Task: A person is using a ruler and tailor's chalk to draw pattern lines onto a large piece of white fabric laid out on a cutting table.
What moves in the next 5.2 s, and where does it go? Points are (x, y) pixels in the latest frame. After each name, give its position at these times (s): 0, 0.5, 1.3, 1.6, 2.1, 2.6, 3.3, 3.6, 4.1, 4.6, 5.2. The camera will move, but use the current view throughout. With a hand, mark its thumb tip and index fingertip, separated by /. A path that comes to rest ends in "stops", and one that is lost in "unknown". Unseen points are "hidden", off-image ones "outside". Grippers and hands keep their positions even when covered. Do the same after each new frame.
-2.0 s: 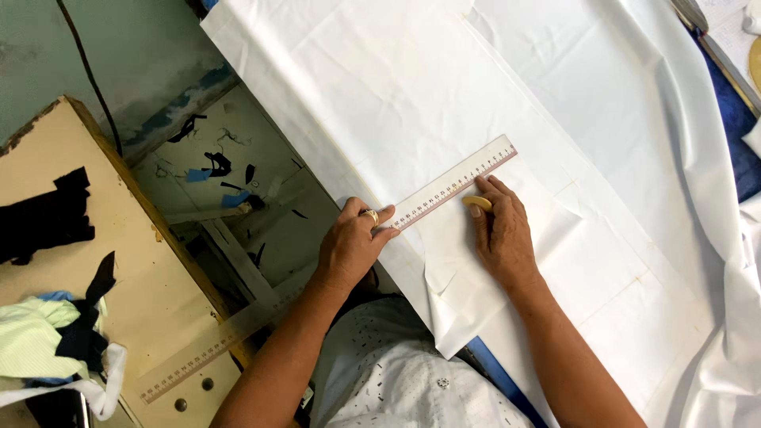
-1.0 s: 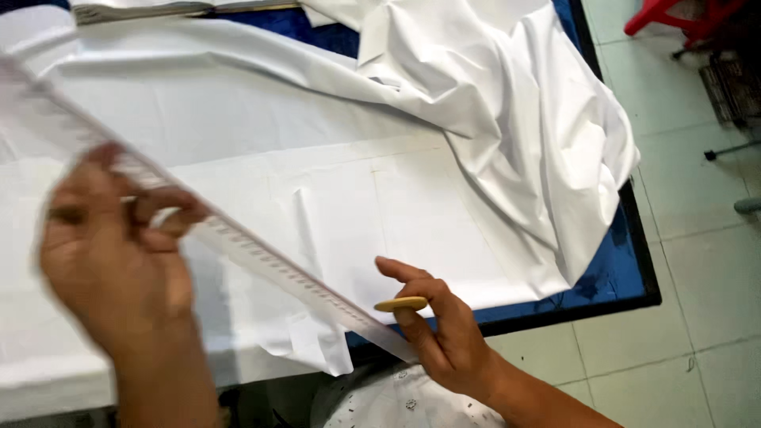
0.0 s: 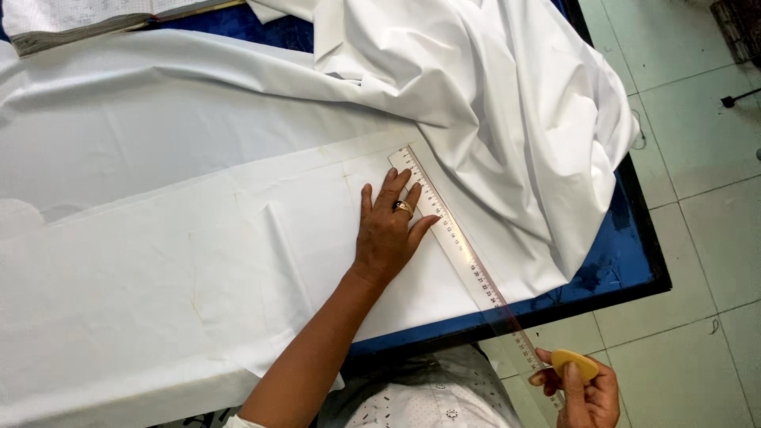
long clear plastic ruler: (499, 316) (501, 319) (495, 308) (501, 309) (502, 309) (503, 327) (481, 345) (507, 390) (514, 385) stops
yellow tailor's chalk: (574, 365) (572, 353) (499, 247) (499, 253) (497, 255) (549, 275) (534, 399) (537, 402) (528, 362) (529, 362) (512, 260)
left hand: (434, 219)/(418, 187) (433, 218)/(418, 187) (476, 272)/(449, 237) (476, 271)/(450, 237) (475, 273)/(450, 235) (465, 276)/(454, 246) (451, 271)/(437, 239) (483, 305)/(471, 265) (497, 311)/(482, 269) stops
right hand: (570, 365)/(568, 361) (571, 352)/(570, 347) (500, 247)/(494, 243) (501, 254)/(492, 248) (503, 255)/(493, 249) (553, 285)/(547, 274) (534, 406)/(525, 392) (534, 406)/(527, 389) (529, 368)/(522, 351) (529, 366)/(523, 350) (506, 262)/(513, 263)

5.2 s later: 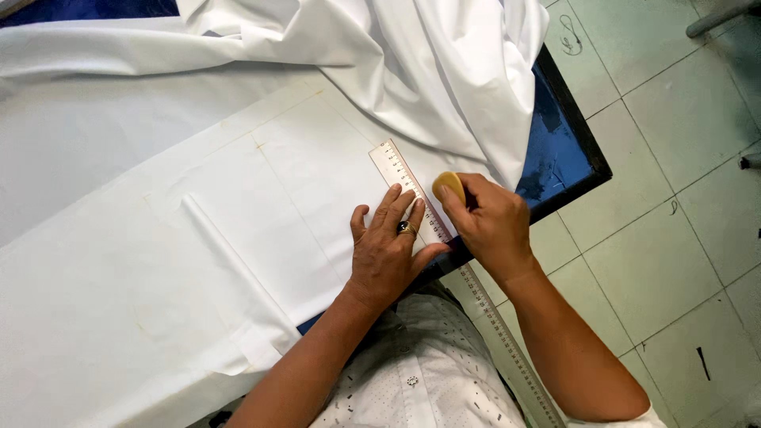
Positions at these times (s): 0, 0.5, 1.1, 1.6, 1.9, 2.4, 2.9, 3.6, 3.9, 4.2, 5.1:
long clear plastic ruler: (479, 304) (477, 303) (481, 305) (311, 266) (273, 287) (221, 317) (212, 313) (201, 316) stops
yellow tailor's chalk: (448, 187) (435, 175) (507, 279) (389, 314) (485, 204) (497, 219) (435, 265) (416, 211) (415, 213) stops
left hand: (449, 248)/(422, 204) (450, 244)/(421, 201) (449, 244)/(421, 203) (279, 253)/(303, 253) (184, 258)/(186, 244) (298, 265)/(268, 264) (299, 257)/(271, 259) stops
right hand: (443, 190)/(451, 189) (424, 178)/(433, 175) (499, 281)/(492, 279) (393, 306)/(379, 289) (487, 195)/(480, 198) (497, 213)/(490, 214) (428, 266)/(430, 268) (414, 213)/(422, 218) (413, 215)/(419, 220) (410, 215)/(417, 221) (405, 217)/(416, 221)

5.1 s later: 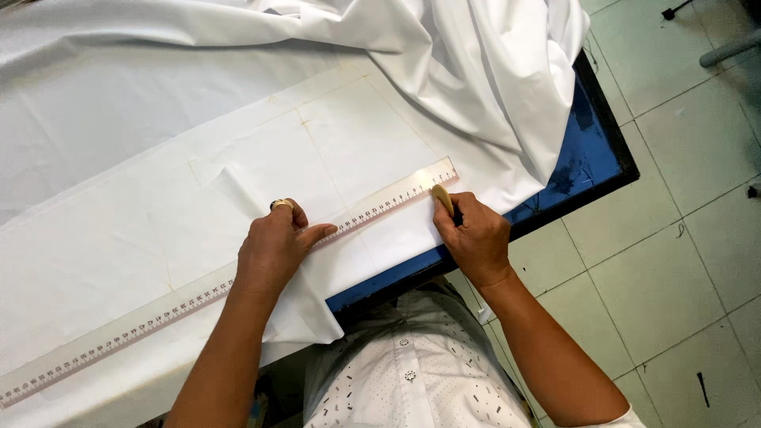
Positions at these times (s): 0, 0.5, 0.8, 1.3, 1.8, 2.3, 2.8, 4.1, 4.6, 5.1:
long clear plastic ruler: (234, 277) (236, 278) (240, 279) (249, 312) (246, 309) (246, 309) hidden (444, 261) stops
yellow tailor's chalk: (442, 200) (464, 260) (458, 260) (458, 260) (457, 228) (467, 246) (579, 306) (493, 249) (445, 205) (445, 210)
left hand: (333, 227)/(303, 228) (332, 228)/(303, 229) (333, 231)/(303, 231) (345, 260)/(317, 259) stops
right hand: (437, 200)/(447, 206) (459, 257)/(462, 257) (454, 259)/(459, 260) (455, 262)/(461, 260) (454, 232)/(460, 236) (462, 247)/(469, 253) (562, 312)/(561, 298) (491, 256)/(493, 252) (442, 210)/(450, 218) (439, 216)/(453, 223)

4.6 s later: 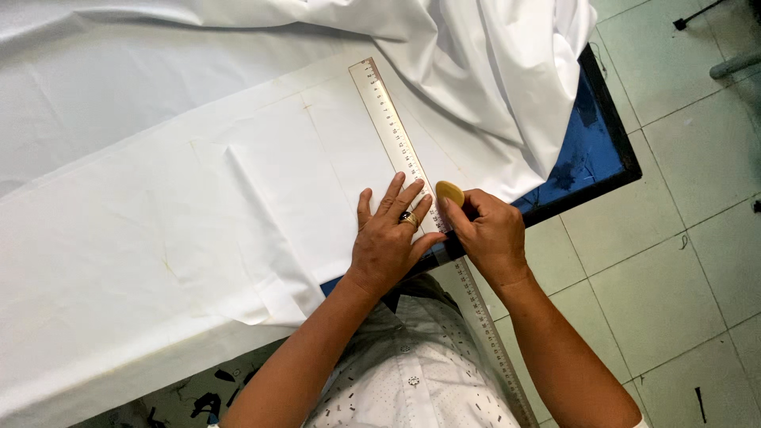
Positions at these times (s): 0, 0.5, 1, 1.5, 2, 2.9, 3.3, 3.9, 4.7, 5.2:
long clear plastic ruler: (445, 250) (444, 252) (448, 254) (463, 233) (300, 328) (257, 319) (272, 270) (257, 247) (131, 199) (118, 203)
yellow tailor's chalk: (449, 194) (449, 200) (474, 291) (502, 277) (343, 348) (366, 320) (389, 309) (363, 215) (314, 95) (312, 98)
left hand: (444, 236)/(430, 199) (442, 235)/(429, 201) (441, 236)/(425, 205) (336, 276)/(331, 267) (250, 325)/(257, 308) (195, 325)/(206, 315) (187, 301)/(167, 293) (189, 273)/(187, 260) (100, 222)/(85, 235) (88, 227)/(72, 240)
right hand: (446, 199)/(454, 208) (442, 205)/(457, 213) (474, 293)/(469, 295) (497, 287)/(493, 280) (340, 355)/(338, 348) (363, 325)/(359, 315) (385, 309)/(384, 307) (359, 221)/(359, 219) (320, 93)/(314, 88) (320, 98)/(311, 92)

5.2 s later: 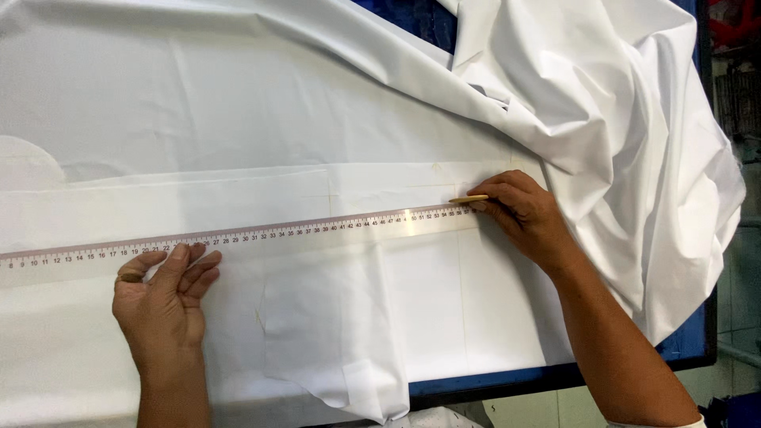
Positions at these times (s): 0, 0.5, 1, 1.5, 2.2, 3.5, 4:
long clear plastic ruler: (238, 244) (228, 241) (225, 238) (220, 234) (195, 225) (202, 144) (213, 110)
yellow tailor's chalk: (468, 199) (470, 199) (454, 200) (425, 202) (404, 205) (369, 200) (359, 192)
left hand: (183, 248)/(159, 257) (171, 243)/(147, 252) (173, 239)/(145, 248) (174, 230)/(152, 239) (150, 217)/(125, 226) (165, 114)/(140, 110) (183, 78)/(159, 70)
right hand: (478, 203)/(471, 193) (480, 203)/(473, 194) (465, 203)/(459, 195) (433, 203)/(427, 197) (414, 204)/(409, 199) (374, 207)/(373, 197) (363, 200)/(365, 192)

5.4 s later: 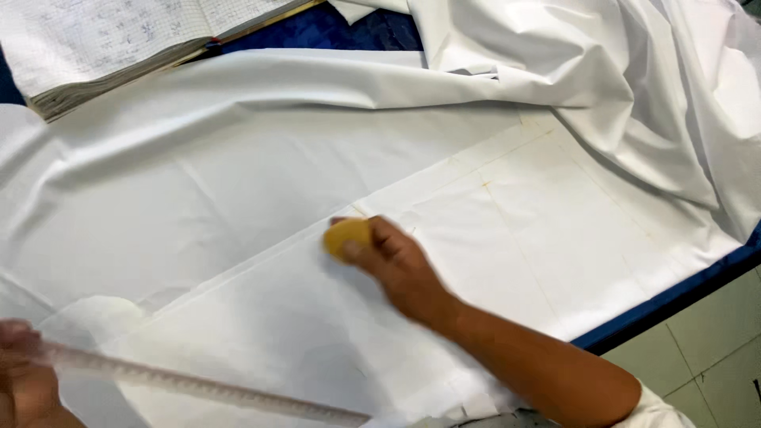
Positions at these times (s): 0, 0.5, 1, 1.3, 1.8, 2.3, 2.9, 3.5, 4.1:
long clear plastic ruler: (101, 366) outside outside outside (280, 319) (275, 294) (276, 290) (274, 289) (277, 310)
yellow tailor's chalk: (347, 238) (609, 141) (664, 183) (653, 205) (591, 249) (506, 198) (495, 188) (487, 182) (642, 219)
left hand: (53, 347)/(43, 346) outside outside outside (342, 270)/(309, 274) (341, 254)/(305, 258) (339, 252)/(303, 254) (331, 247)/(295, 255) (282, 267)/(263, 286)
right hand: (355, 244)/(346, 229) (607, 145)/(593, 140) (666, 191)/(646, 179) (652, 212)/(634, 210) (591, 250)/(588, 255) (508, 204)/(516, 214) (497, 194)/(506, 201) (490, 194)/(500, 196) (632, 221)/(624, 220)

